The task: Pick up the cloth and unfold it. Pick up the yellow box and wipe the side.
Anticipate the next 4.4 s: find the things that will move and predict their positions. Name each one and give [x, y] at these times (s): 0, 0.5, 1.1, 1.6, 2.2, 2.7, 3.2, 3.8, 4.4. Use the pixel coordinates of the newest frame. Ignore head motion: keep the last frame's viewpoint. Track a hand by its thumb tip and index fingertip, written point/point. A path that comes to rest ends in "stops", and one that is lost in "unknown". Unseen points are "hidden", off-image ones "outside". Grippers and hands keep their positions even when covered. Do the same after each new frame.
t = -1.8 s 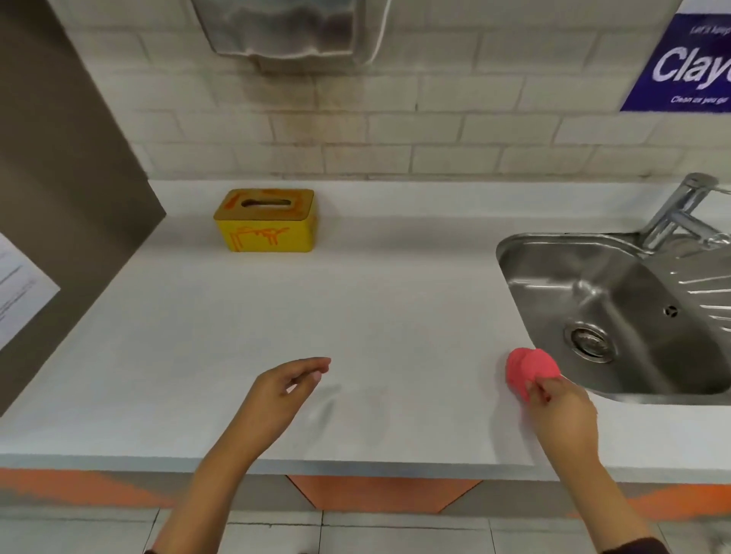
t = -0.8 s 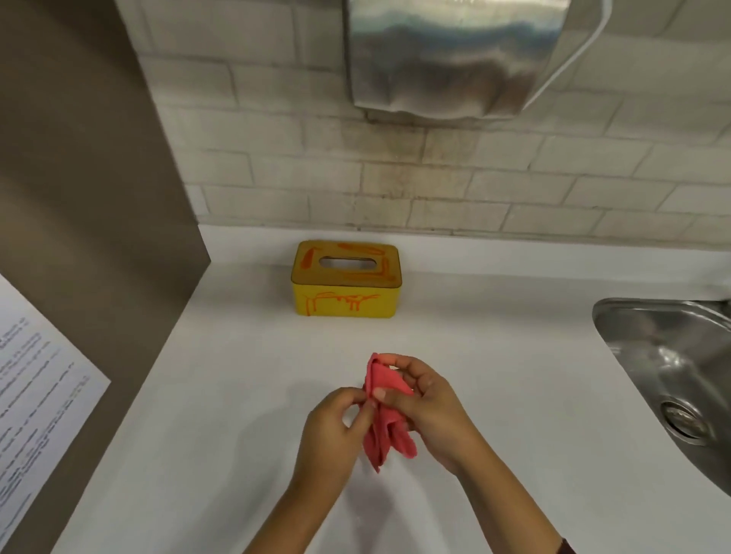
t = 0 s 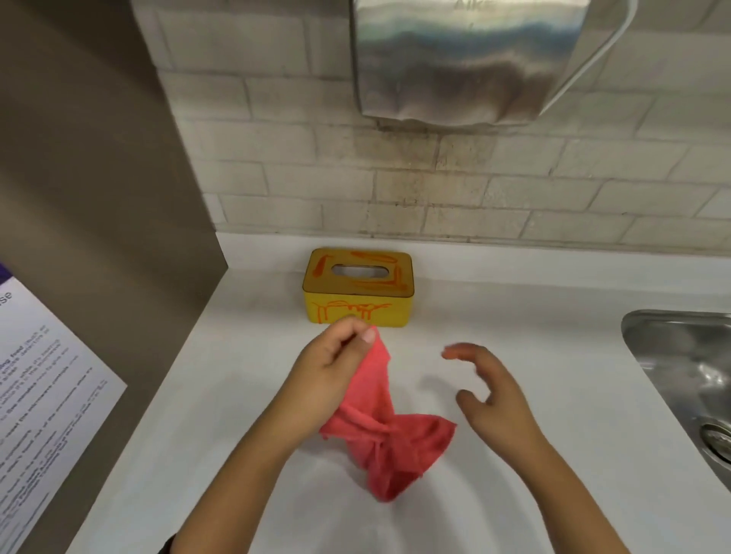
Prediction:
red cloth: [379, 423] [358, 382] [442, 440] [447, 450] [488, 505] [506, 483] [451, 408] [456, 427] [450, 433]
yellow tissue box: [360, 288] [360, 288] [362, 286] [361, 288] [371, 365] [401, 442] [392, 432] [388, 423] [389, 423]
left hand: [374, 327]/[377, 351] [301, 255]/[312, 267] [352, 294]/[348, 272] [345, 297]/[348, 274] [368, 387]/[366, 355] [391, 432]/[391, 400] [381, 400]/[389, 394] [376, 391]/[385, 385] [377, 392]/[386, 384]
right hand: [462, 399]/[438, 356] [411, 407]/[396, 396] [478, 373]/[435, 370] [467, 390]/[434, 394] [505, 463]/[489, 444] [518, 462]/[540, 435] [447, 428]/[438, 397] [456, 406]/[453, 374] [459, 405]/[451, 373]

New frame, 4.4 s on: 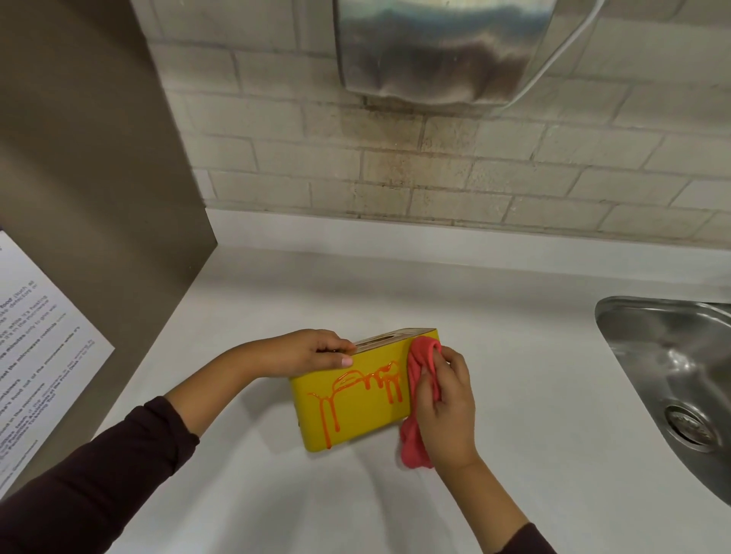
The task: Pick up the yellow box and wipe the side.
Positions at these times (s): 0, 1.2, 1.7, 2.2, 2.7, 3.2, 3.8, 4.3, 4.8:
red cloth: [418, 394] [405, 398] [391, 412] [368, 413] [373, 412] [388, 412] [377, 411] [376, 420] [353, 425]
right hand: [427, 368]/[423, 340] [407, 376]/[407, 354] [391, 386]/[389, 367] [365, 383]/[361, 362] [374, 377]/[374, 355] [392, 379]/[390, 356] [375, 382]/[374, 361] [378, 391]/[371, 375] [353, 403]/[343, 388]

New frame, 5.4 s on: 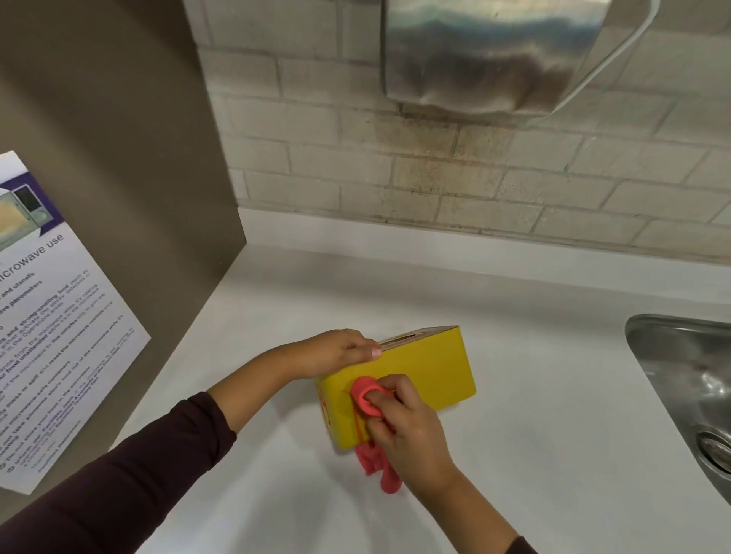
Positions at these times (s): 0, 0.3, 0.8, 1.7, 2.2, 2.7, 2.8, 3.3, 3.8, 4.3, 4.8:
red cloth: [371, 427] [381, 423] [363, 419] [363, 464] [411, 474] [419, 481] [418, 481] [389, 466] [461, 369] [395, 371] [373, 415]
left hand: [379, 351]/[384, 352] [380, 351]/[386, 355] [379, 346]/[374, 359] [382, 349]/[386, 353] [381, 349]/[385, 349] [379, 347]/[382, 355] [379, 347]/[383, 354] [379, 345]/[383, 349] [376, 342]/[381, 344] [374, 337]/[365, 358] [375, 346]/[376, 351]
right hand: [369, 407]/[361, 392] [380, 386]/[377, 368] [358, 397]/[349, 381] [355, 460]/[347, 452] [440, 428]/[425, 427] [453, 447]/[433, 438] [457, 451]/[434, 439] [392, 511]/[390, 474] [470, 374]/[486, 335] [375, 383]/[384, 348] [360, 444]/[348, 421]

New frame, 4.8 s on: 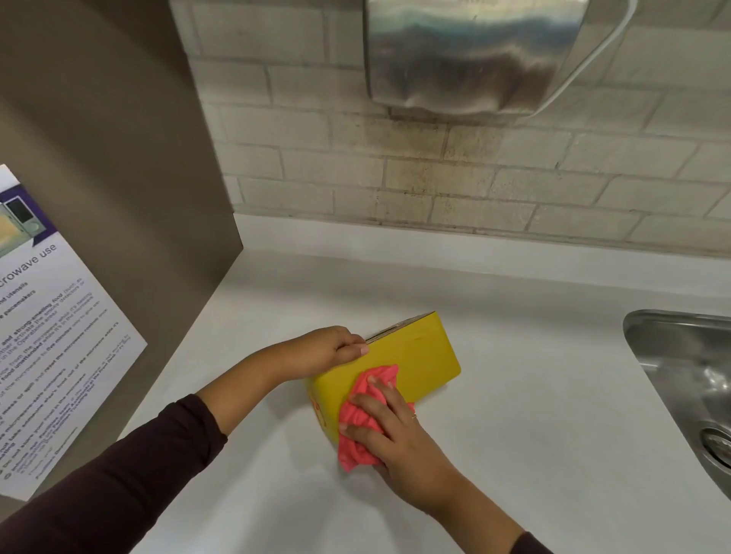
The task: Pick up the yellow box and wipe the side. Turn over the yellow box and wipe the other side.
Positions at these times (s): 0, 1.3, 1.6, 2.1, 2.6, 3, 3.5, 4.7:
red cloth: [365, 416] [403, 440] [463, 439] [450, 463] [458, 464] [485, 454] [431, 372] [369, 336]
yellow tissue box: [385, 372] [385, 376] [373, 379] [354, 377] [348, 377] [362, 374] [363, 387] [340, 372]
left hand: [367, 347]/[370, 353] [374, 354]/[371, 358] [372, 389]/[375, 359] [345, 416]/[351, 366] [444, 399]/[402, 318] [421, 398]/[378, 294] [341, 368]/[328, 287] [325, 338]/[326, 282]
right hand: [353, 445]/[341, 423] [400, 455]/[386, 436] [471, 429]/[475, 402] [467, 426]/[463, 417] [477, 425]/[474, 417] [505, 411]/[499, 408] [423, 389]/[434, 331] [366, 339]/[367, 300]

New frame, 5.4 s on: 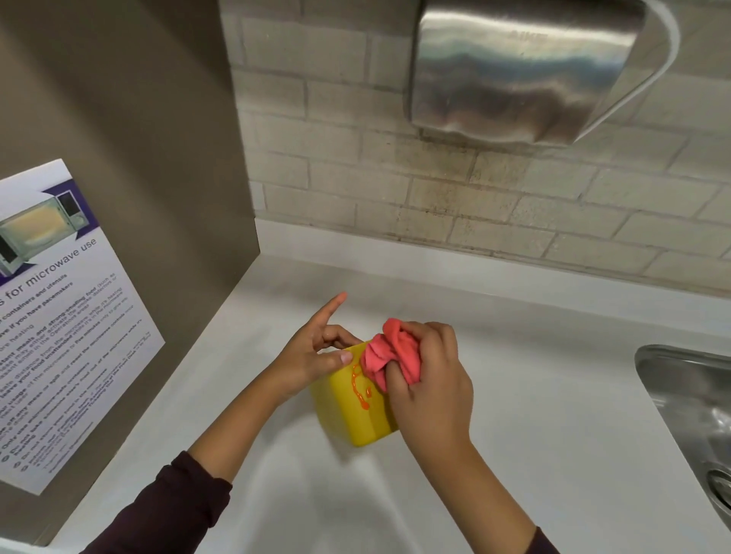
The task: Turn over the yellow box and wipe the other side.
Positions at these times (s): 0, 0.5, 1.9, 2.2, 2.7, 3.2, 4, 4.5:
red cloth: [392, 355] [403, 369] [407, 377] [358, 379] [362, 419] [393, 364] [498, 438] [491, 446]
yellow tissue box: [365, 390] [371, 378] [369, 377] [374, 378] [377, 375] [365, 373] [393, 394] [366, 408]
left hand: [357, 355]/[348, 292] [355, 350]/[347, 292] [348, 343]/[336, 287] [348, 338]/[336, 287] [345, 342]/[332, 283] [348, 335]/[328, 280] [377, 382]/[357, 282] [353, 479]/[375, 369]
right hand: [391, 355]/[394, 324] [399, 369]/[396, 339] [396, 366]/[398, 364] [334, 375]/[337, 357] [337, 435]/[343, 422] [376, 353]/[384, 350] [507, 381]/[488, 386] [508, 386]/[483, 390]

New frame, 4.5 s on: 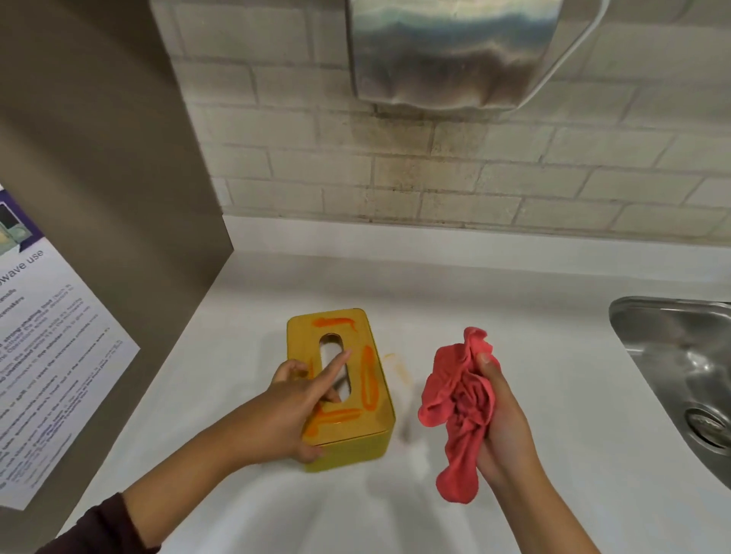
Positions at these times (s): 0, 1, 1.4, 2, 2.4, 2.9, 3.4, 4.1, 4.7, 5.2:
red cloth: [460, 408] [448, 410] [484, 404] [477, 423] [475, 414] [481, 415] [436, 453] [467, 420] [388, 349] [401, 359]
yellow tissue box: [340, 387] [338, 391] [365, 414] [361, 402] [358, 401] [358, 402] [360, 401] [359, 398] [342, 405] [344, 397]
left hand: [335, 456]/[346, 349] [378, 436]/[310, 321] [322, 446]/[303, 338] [307, 427]/[302, 328] [305, 426]/[300, 327] [304, 428]/[301, 329] [306, 429]/[302, 331] [302, 426]/[298, 334] stops
right hand: [473, 349]/[449, 355] [473, 366]/[434, 364] [493, 368]/[461, 366] [469, 408]/[472, 400] [497, 356]/[486, 373] [471, 372]/[461, 396] [445, 406]/[457, 383] [480, 398]/[480, 376] [372, 357]/[384, 316] [396, 367]/[389, 334]

